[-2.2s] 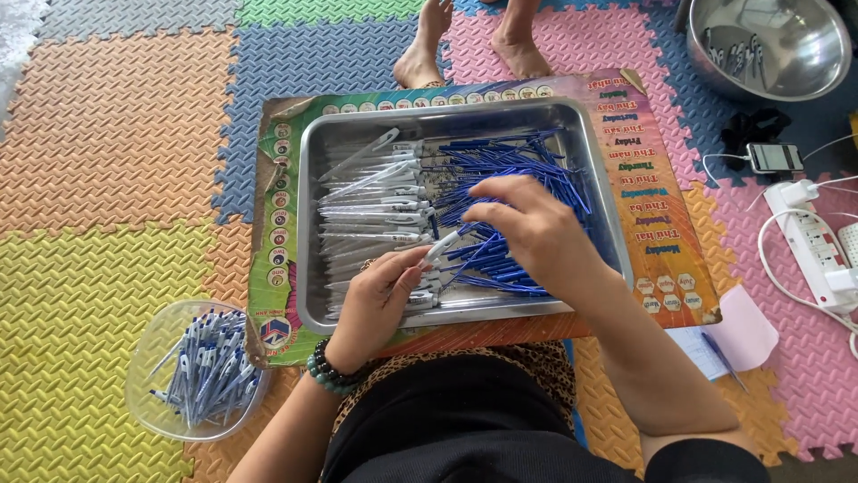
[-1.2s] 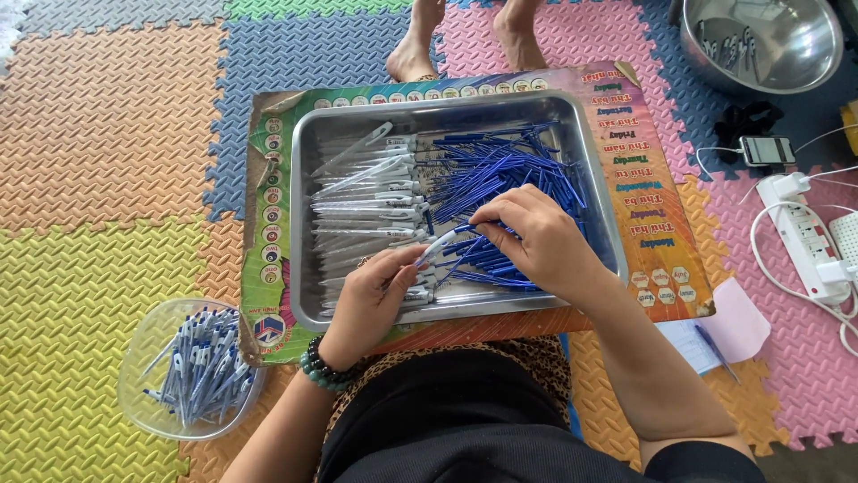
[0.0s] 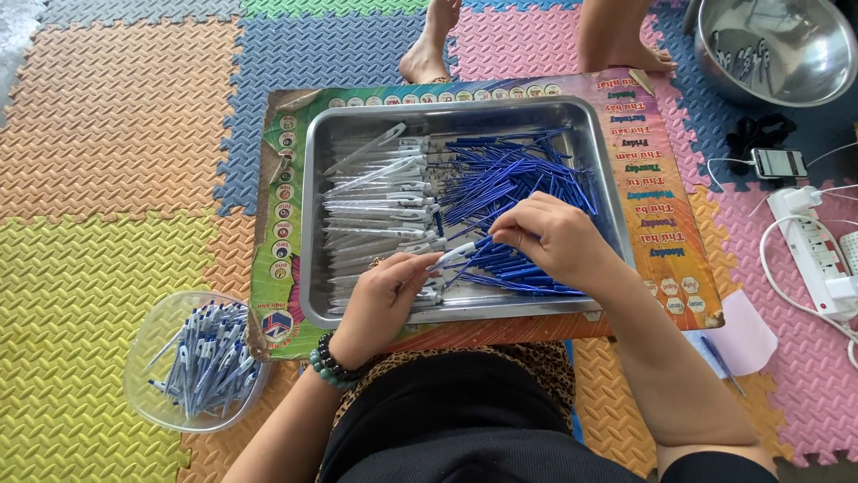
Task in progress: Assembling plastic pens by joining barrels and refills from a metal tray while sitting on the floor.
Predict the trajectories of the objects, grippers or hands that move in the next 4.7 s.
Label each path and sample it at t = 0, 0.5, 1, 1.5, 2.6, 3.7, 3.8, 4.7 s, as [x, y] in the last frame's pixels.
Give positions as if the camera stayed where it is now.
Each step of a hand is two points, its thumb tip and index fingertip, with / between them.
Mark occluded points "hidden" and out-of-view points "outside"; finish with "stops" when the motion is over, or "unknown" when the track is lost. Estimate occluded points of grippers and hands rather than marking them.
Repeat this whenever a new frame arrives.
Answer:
clear pen barrel with white clip: hidden hidden hidden hidden [400, 285] [428, 278] [427, 276] [415, 267]
left hand: [426, 272]/[443, 252] [426, 273]/[440, 256] [427, 274]/[440, 258] [426, 273]/[439, 259] [400, 299]/[403, 285] [421, 278]/[429, 267] [421, 277]/[427, 267] [410, 270]/[417, 262]
right hand: [498, 230]/[494, 233] [478, 237]/[478, 246] [476, 226]/[488, 270] [472, 227]/[482, 266] [488, 265]/[487, 262] [469, 265]/[465, 262] [476, 250]/[467, 246] [514, 228]/[508, 224]

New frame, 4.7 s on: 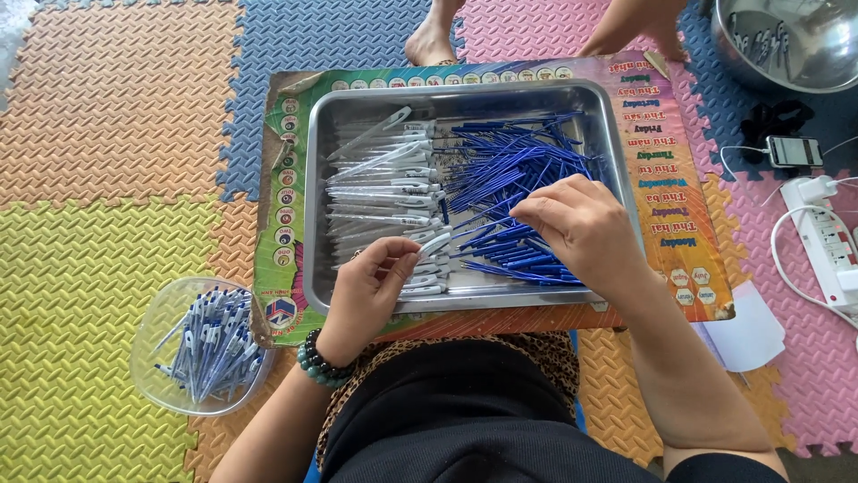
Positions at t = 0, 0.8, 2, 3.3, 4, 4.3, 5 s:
clear pen barrel with white clip: [417, 255] [419, 250] [434, 256] [438, 263] [178, 295] [222, 380] [222, 380]
left hand: [412, 258]/[419, 250] [415, 251]/[421, 244] [426, 261]/[433, 253] [437, 264]/[441, 259] [170, 309]/[166, 300] [203, 281]/[188, 268] [410, 257]/[414, 245]
right hand: [520, 216]/[513, 212] [517, 230]/[516, 225] [490, 236]/[485, 232] [479, 231]/[496, 276] [505, 228]/[504, 223] [501, 219]/[500, 218] [482, 236]/[474, 228]

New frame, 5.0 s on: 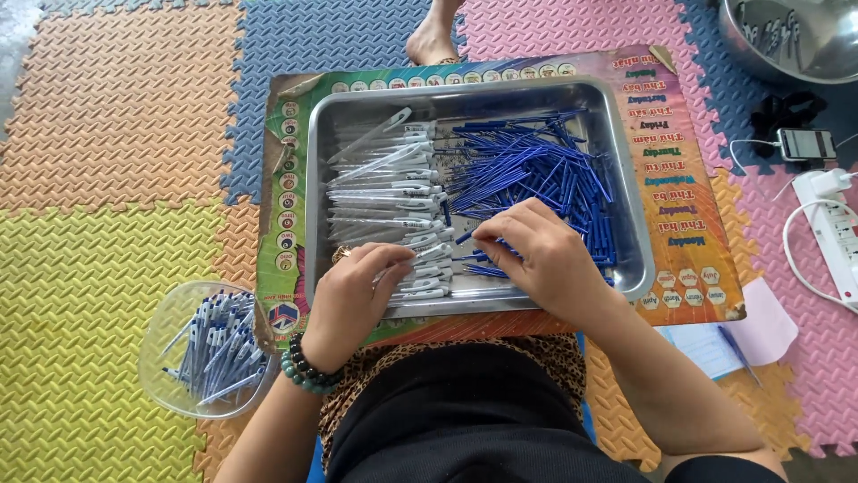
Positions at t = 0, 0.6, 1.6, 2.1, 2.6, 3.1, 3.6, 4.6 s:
thin blue ink refill: hidden hidden [480, 213] [470, 231] hidden hidden hidden hidden
left hand: [410, 263]/[414, 251] [428, 268]/[433, 255] [420, 255]/[420, 229] [419, 256]/[421, 231] [416, 258]/[418, 230] [413, 255]/[414, 225] [419, 262]/[421, 237] [415, 261]/[419, 240]
right hand: [482, 241]/[474, 234] [477, 242]/[465, 239] [515, 219]/[507, 212] [512, 234]/[502, 227] [466, 212]/[442, 197] [472, 230]/[477, 228] [473, 212]/[465, 185] [482, 222]/[476, 211]

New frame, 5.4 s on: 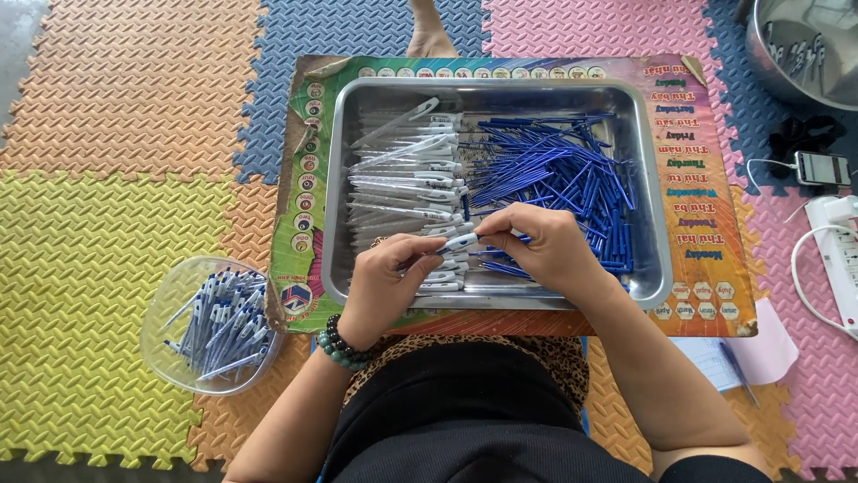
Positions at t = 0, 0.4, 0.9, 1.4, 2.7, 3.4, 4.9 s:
clear pen barrel with white clip: [440, 250] [341, 237] [270, 284] [212, 322] stops
clear pen barrel with white clip: hidden hidden hidden [420, 218] [426, 232] [432, 232] [393, 218]
left hand: [438, 256]/[444, 238] [343, 248]/[340, 220] [273, 240]/[269, 222] [405, 216]/[418, 208] [426, 243]/[429, 217] [428, 243]/[434, 220] [412, 238]/[340, 174]
right hand: [489, 235]/[477, 233] [510, 212]/[505, 209] [497, 224]/[500, 220] [512, 213]/[507, 203] [531, 192]/[526, 190] [547, 189]/[527, 184] [612, 202]/[646, 156]

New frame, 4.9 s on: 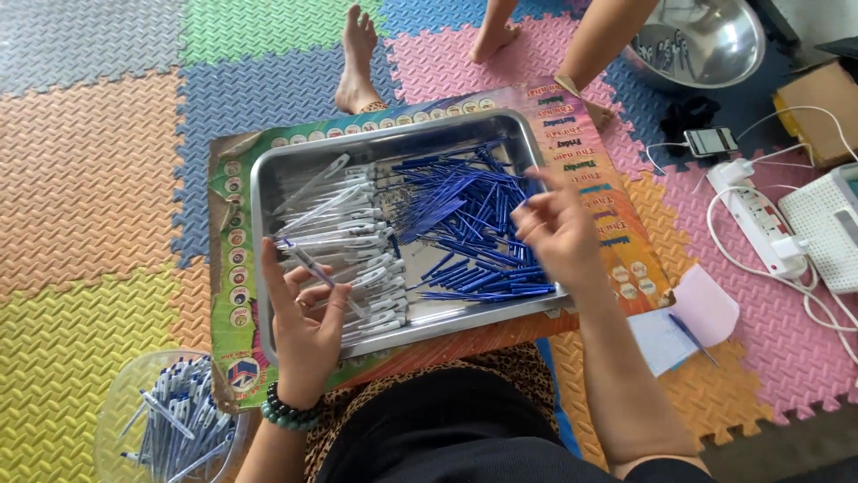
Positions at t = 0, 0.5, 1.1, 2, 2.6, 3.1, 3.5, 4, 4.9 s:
clear pen barrel with white clip: [319, 274] [324, 276] [300, 261] [399, 302] [380, 294] [377, 294] [376, 289] [385, 291] [370, 291]
blue pen plunger: hidden hidden [456, 218] [497, 166] [477, 190] [426, 219] [429, 231] [413, 233] [401, 257]
left hand: [342, 288]/[258, 245] [357, 297]/[294, 253] [311, 279]/[253, 225] [400, 289]/[415, 274] [382, 303]/[366, 248] [378, 305]/[377, 268] [376, 306]/[371, 267] [383, 308]/[382, 268] [373, 305]/[371, 267]
right hand: [517, 216]/[533, 171] [486, 261]/[481, 215] [459, 231]/[453, 202] [529, 121]/[517, 134] [506, 157]/[496, 162] [448, 183]/[437, 184] [426, 200]/[408, 179] [423, 217]/[411, 204] [417, 256]/[408, 249]

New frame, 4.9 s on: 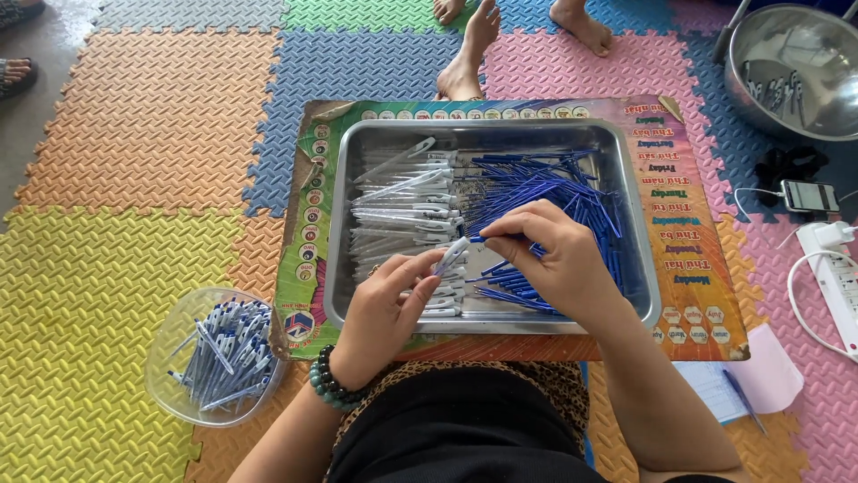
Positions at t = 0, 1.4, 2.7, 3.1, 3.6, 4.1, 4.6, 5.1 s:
clear pen barrel with white clip: hidden hidden [412, 262] [422, 269] [431, 272] [419, 259] [424, 260] [431, 266]
thin blue ink refill: hidden hidden hidden hidden hidden hidden [551, 223] [503, 234]
left hand: [440, 282]/[445, 244] [435, 281]/[446, 262] [394, 271]/[403, 260] [415, 276]/[425, 262] [423, 279]/[433, 267] [414, 271]/[423, 257] [421, 273]/[427, 254] [425, 276]/[431, 258]
right hand: [494, 242]/[486, 234] [489, 253]/[483, 254] [499, 244]/[492, 233] [482, 256]/[473, 245] [480, 257]/[466, 247] [554, 223]/[555, 220] [595, 230]/[592, 222] [550, 220]/[547, 219]

